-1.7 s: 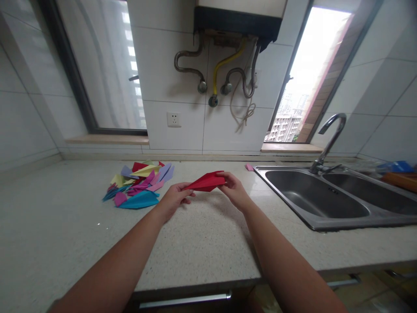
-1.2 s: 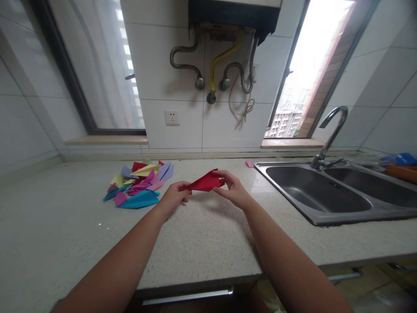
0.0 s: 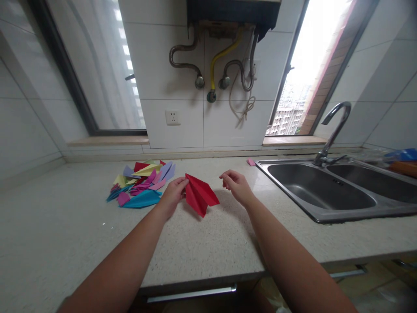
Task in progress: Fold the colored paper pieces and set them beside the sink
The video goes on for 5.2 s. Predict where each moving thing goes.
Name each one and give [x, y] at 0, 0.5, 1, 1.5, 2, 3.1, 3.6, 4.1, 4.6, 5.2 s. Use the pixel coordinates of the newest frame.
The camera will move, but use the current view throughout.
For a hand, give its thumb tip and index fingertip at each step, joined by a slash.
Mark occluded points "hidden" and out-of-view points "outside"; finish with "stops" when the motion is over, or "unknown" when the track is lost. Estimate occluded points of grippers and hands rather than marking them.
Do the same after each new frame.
red paper airplane: [200, 195] [198, 198] [198, 180] [204, 177] [218, 176] [214, 181] [213, 183] [208, 183] [211, 179] [216, 180]
left hand: [190, 180]/[193, 181] [192, 182]/[192, 181] [187, 179]/[186, 174] [189, 179]/[186, 172] [192, 182]/[193, 174] [199, 189]/[199, 182] [200, 190]/[198, 187] [194, 183]/[192, 180] [194, 184]/[195, 180] [200, 191]/[199, 181]
right hand: [223, 176]/[221, 179] [216, 183]/[214, 185] [214, 184]/[214, 176] [220, 176]/[218, 175] [228, 170]/[225, 172] [223, 177]/[223, 180] [221, 177]/[221, 181] [223, 175]/[220, 179] [223, 176]/[222, 176] [232, 174]/[229, 171]

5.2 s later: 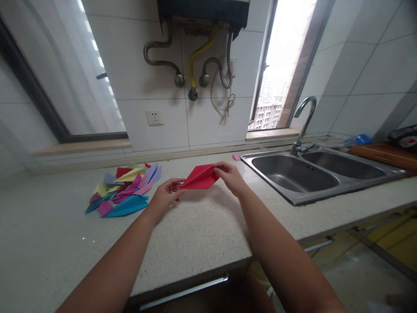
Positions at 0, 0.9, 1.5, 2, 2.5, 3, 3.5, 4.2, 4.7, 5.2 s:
red paper airplane: [201, 177] [256, 189] [257, 189] [256, 188] [256, 188] [256, 188] [257, 190] [261, 193] stops
left hand: [186, 190]/[185, 180] [190, 197]/[191, 195] [190, 197]/[191, 196] [189, 195]/[190, 196] [188, 194]/[189, 195] [189, 197]/[190, 198] stops
right hand: [216, 170]/[213, 167] [270, 185]/[265, 182] [273, 183]/[268, 181] [257, 169]/[251, 168] [201, 188]/[197, 188] [267, 181]/[261, 180] [268, 181]/[264, 183] [271, 183]/[267, 186] [201, 183]/[198, 184] [193, 191]/[188, 191]

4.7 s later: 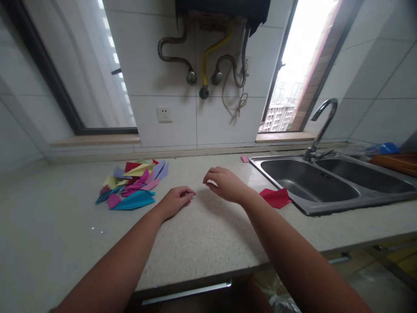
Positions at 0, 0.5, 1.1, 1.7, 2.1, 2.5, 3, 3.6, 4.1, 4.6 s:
small magenta folded paper: [140, 181] [140, 181] [140, 181] [140, 181] [142, 180] [141, 177] [178, 182] [190, 187] stops
left hand: [194, 195]/[196, 196] [197, 195]/[199, 198] [158, 168]/[160, 167] [143, 176]/[141, 175] [144, 181]/[144, 180] [141, 177]/[143, 175] [177, 182]/[181, 180] [191, 188]/[192, 181] stops
right hand: [209, 184]/[205, 185] [199, 191]/[194, 191] [201, 190]/[195, 190] [201, 189]/[196, 190] [202, 190]/[196, 191] [202, 190]/[198, 191] [200, 185]/[196, 180] [199, 186]/[196, 186] [199, 185]/[197, 183] [196, 189]/[195, 184]

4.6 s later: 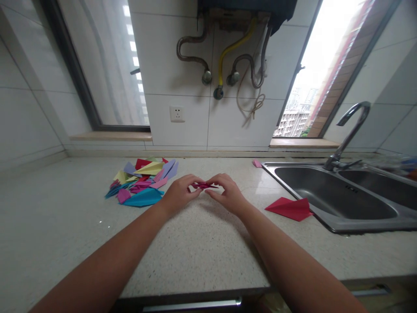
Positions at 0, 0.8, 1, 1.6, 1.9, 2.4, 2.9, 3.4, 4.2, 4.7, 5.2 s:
left hand: [202, 189]/[206, 185] [204, 184]/[202, 178] [205, 184]/[204, 181] [206, 188]/[211, 183] [207, 190]/[208, 187] [207, 190]/[208, 188] [209, 191]/[208, 187] [211, 192]/[210, 187] [213, 191]/[211, 186] [210, 186]/[207, 183] [206, 182]/[205, 188]
right hand: [208, 191]/[207, 185] [210, 185]/[210, 186] [211, 182]/[211, 183] [211, 183]/[211, 185] [209, 188]/[210, 190] [208, 186]/[210, 191] [209, 180]/[210, 187] [211, 177]/[212, 188] [213, 176]/[213, 190] [214, 174]/[214, 186] [214, 178]/[212, 176]

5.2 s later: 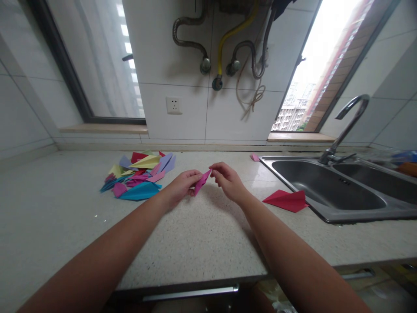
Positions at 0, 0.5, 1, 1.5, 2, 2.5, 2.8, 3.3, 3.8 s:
small magenta folded paper: [202, 182] [198, 186] [204, 168] [203, 168] [203, 166] [201, 177] [202, 180] [204, 182] [255, 150]
left hand: [205, 175]/[204, 181] [204, 180]/[202, 185] [193, 170]/[195, 172] [193, 167]/[194, 168] [192, 168]/[191, 163] [191, 168]/[190, 173] [192, 170]/[190, 175] [196, 172]/[196, 174] [201, 189]/[202, 191]
right hand: [214, 171]/[210, 169] [212, 179]/[209, 177] [218, 170]/[217, 171] [216, 172]/[215, 174] [220, 171]/[217, 172] [214, 178]/[215, 184] [213, 182]/[214, 188] [217, 187]/[220, 192] [266, 158]/[266, 163]

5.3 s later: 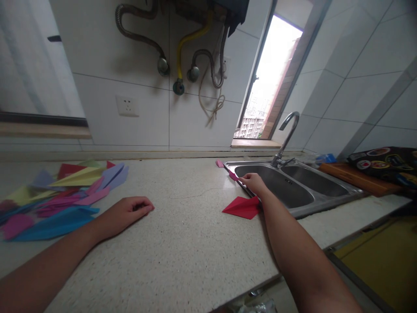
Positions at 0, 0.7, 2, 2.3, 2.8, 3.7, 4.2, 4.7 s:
left hand: [152, 208]/[152, 212] [152, 209]/[152, 212] [153, 207]/[152, 212] [153, 207]/[152, 212] [153, 207]/[152, 212] [147, 209]/[150, 212] [137, 203]/[143, 201] [87, 180]/[88, 172]
right hand: [239, 179]/[243, 183] [239, 181]/[243, 184] [240, 183]/[244, 186] [240, 183]/[245, 187] [242, 180]/[246, 186] [150, 181]/[152, 190] [156, 189]/[159, 195] [155, 190]/[159, 196]

